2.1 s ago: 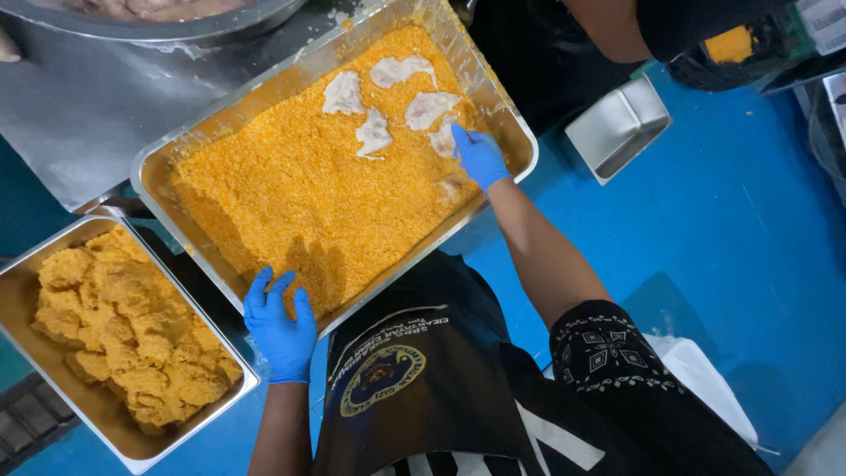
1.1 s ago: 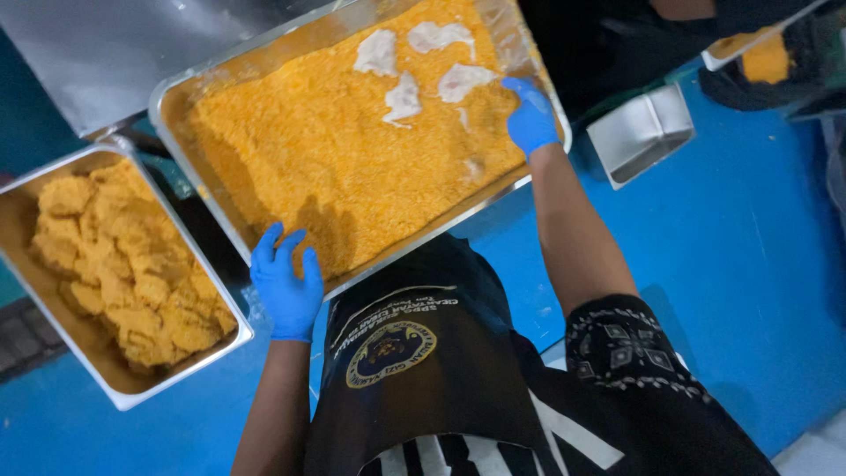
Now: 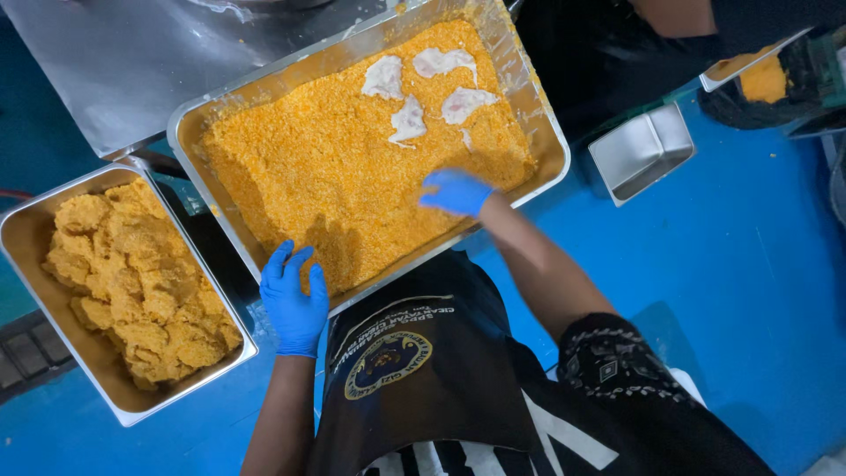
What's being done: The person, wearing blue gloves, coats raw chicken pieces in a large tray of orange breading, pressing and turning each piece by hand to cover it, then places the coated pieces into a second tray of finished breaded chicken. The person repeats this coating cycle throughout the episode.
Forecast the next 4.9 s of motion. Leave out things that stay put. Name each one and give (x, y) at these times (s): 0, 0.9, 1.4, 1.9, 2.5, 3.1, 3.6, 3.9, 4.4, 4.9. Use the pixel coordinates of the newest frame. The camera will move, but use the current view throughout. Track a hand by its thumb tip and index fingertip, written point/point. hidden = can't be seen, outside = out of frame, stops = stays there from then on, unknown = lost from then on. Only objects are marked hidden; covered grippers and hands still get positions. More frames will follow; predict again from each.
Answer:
handful of orange breadcrumbs: (434, 194) (504, 85) (482, 126) (396, 230) (356, 255) (427, 195) (491, 57) (464, 47) (464, 47) (394, 126)
left hand: (319, 268)/(309, 251) (320, 269)/(308, 252) (320, 269)/(310, 252) (316, 269)/(304, 248) (311, 269)/(292, 245) (312, 270)/(295, 246) (311, 275)/(294, 252) stops
right hand: (416, 203)/(421, 191) (494, 71)/(481, 68) (474, 132)/(467, 123) (393, 247)/(383, 220) (353, 283)/(355, 261) (416, 193)/(409, 188) (468, 47)/(465, 29) (441, 43)/(436, 29) (446, 43)/(438, 38) (377, 149)/(384, 147)

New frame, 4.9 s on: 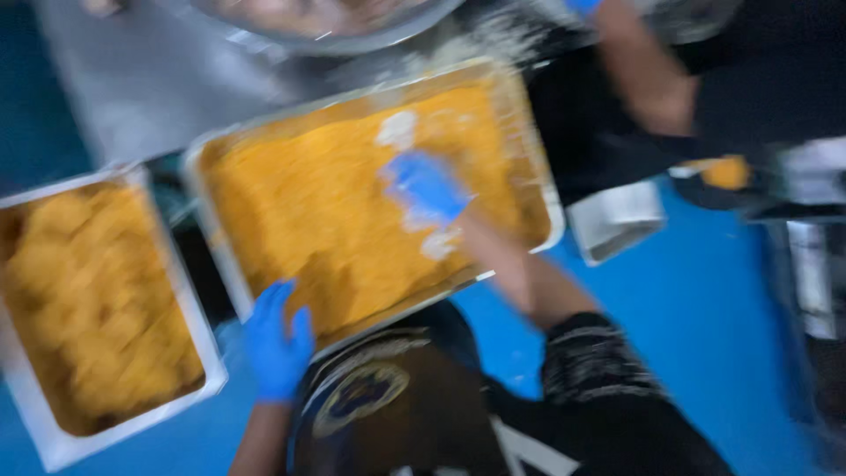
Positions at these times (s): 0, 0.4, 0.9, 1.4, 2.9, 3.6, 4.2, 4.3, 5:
handful of orange breadcrumbs: (399, 175) (310, 274) (315, 278) (339, 292) (478, 147) (376, 274) (345, 299) (344, 302) (378, 265)
right hand: (380, 194)/(386, 193) (309, 297)/(293, 282) (307, 286)/(309, 280) (333, 305)/(321, 291) (466, 140)/(460, 129) (374, 292)/(366, 257) (338, 325)/(333, 304) (333, 328)/(327, 304) (367, 276)/(363, 269)

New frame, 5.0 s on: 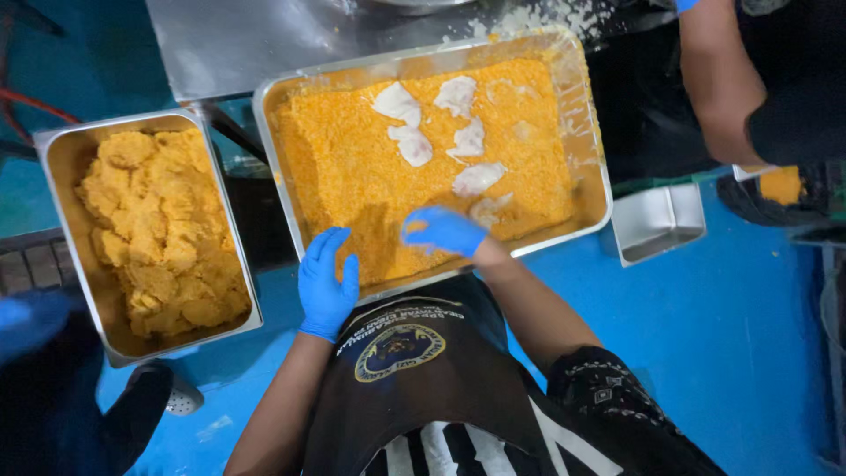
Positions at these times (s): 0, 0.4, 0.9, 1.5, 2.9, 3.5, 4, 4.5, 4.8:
handful of orange breadcrumbs: (416, 230) (496, 172) (500, 210) (398, 252) (393, 258) (397, 249) (370, 236) (332, 217) (383, 167)
right hand: (405, 239)/(401, 232) (486, 168)/(485, 155) (494, 216)/(489, 208) (387, 273)/(388, 247) (380, 276)/(375, 254) (387, 263)/(378, 235) (359, 256)/(354, 245) (314, 236)/(303, 212) (363, 156)/(364, 152)

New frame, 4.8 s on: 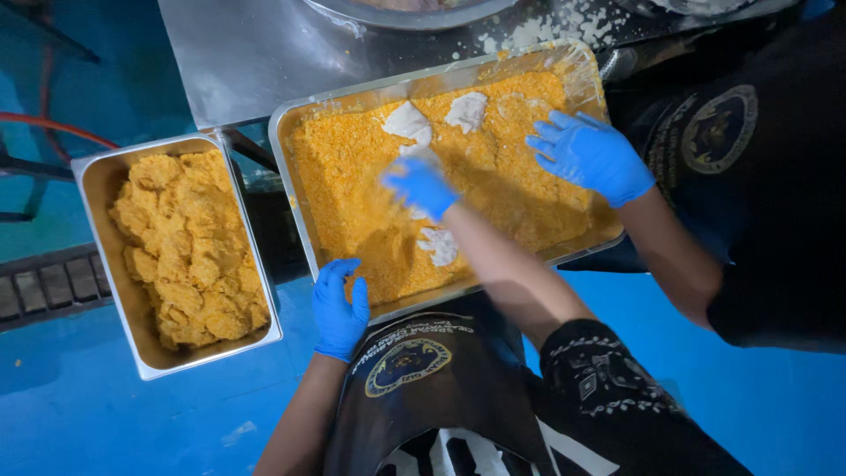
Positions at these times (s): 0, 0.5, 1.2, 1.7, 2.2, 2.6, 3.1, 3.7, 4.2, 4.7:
handful of orange breadcrumbs: (397, 182) (494, 109) (344, 154) (366, 169) (441, 121) (421, 120) (332, 166) (345, 197) (431, 147) (439, 179)
left hand: (364, 281)/(356, 262) (369, 280)/(362, 262) (373, 280)/(365, 261) (373, 282)/(367, 264) (379, 280)/(373, 261) (380, 279)/(374, 260) (377, 282)/(371, 267) (375, 283)/(369, 267) (377, 280)/(372, 265) (378, 277)/(372, 259)
right hand: (377, 173)/(377, 168) (476, 94)/(473, 77) (329, 187)/(313, 127) (344, 171)/(341, 163) (422, 109)/(420, 101) (406, 128)/(396, 95) (323, 212)/(299, 144) (325, 217)/(313, 192) (407, 139)/(415, 131) (416, 176)/(425, 170)

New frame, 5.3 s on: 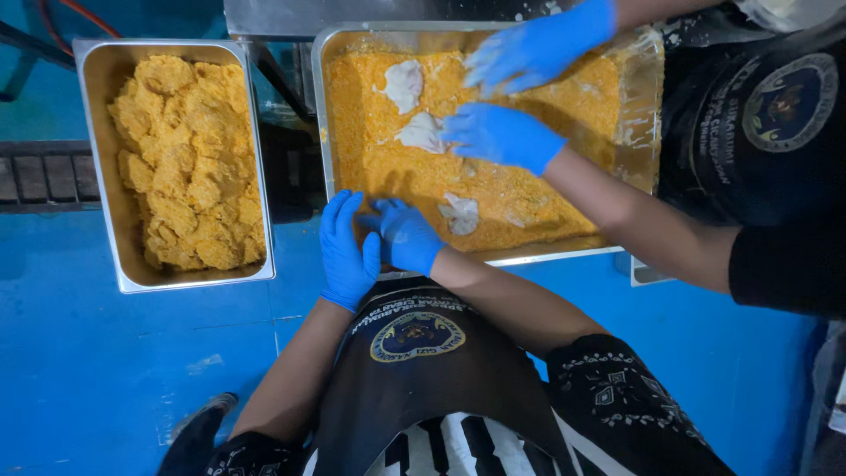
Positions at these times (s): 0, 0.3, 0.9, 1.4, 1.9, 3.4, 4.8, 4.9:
handful of orange breadcrumbs: (386, 218) (396, 237) (471, 202) (399, 204) (400, 240) (377, 119) (421, 63) (428, 75)
left hand: (376, 233)/(356, 195) (377, 232)/(360, 196) (381, 233)/(372, 199) (382, 232)/(372, 199) (383, 232)/(373, 201) (389, 237)/(380, 202) stops
right hand: (367, 246)/(360, 219) (378, 255)/(381, 245) (453, 198)/(466, 197) (387, 229)/(379, 196) (377, 258)/(381, 241) (365, 141)/(340, 94) (398, 72)/(426, 69) (404, 91)/(430, 83)

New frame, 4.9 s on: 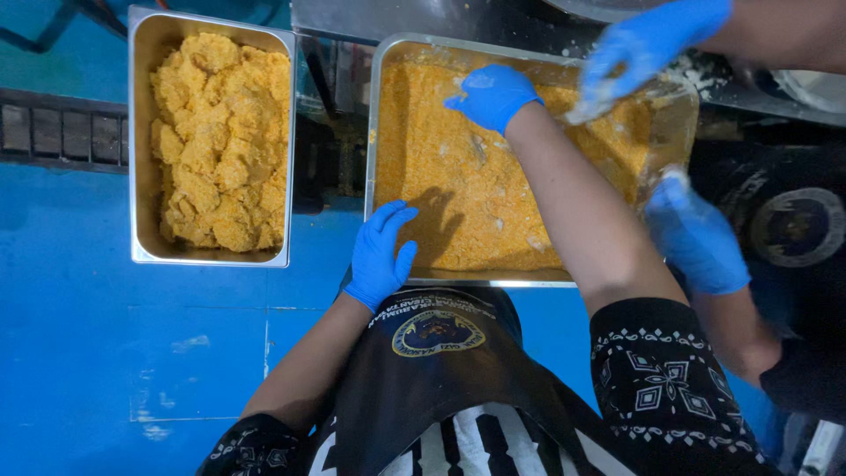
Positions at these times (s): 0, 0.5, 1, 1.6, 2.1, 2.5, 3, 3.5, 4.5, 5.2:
handful of orange breadcrumbs: (468, 93) (446, 175) (439, 237) (400, 238) (438, 156) (430, 144) (431, 200) (407, 241) (452, 88) (438, 113)
left hand: (414, 245)/(411, 211) (409, 240)/(406, 209) (409, 238)/(406, 216) (392, 231)/(382, 197) (399, 230)/(389, 199) (406, 233)/(398, 202) (410, 234)/(400, 203) (401, 236)/(396, 205) (412, 234)/(405, 203) (411, 233)/(403, 204)
right hand: (443, 104)/(468, 100) (426, 178)/(441, 175) (426, 254)/(424, 223) (381, 247)/(384, 239) (422, 158)/(416, 147) (418, 149)/(412, 139) (424, 207)/(420, 195) (389, 254)/(391, 246) (436, 85)/(430, 74) (425, 111)/(418, 106)

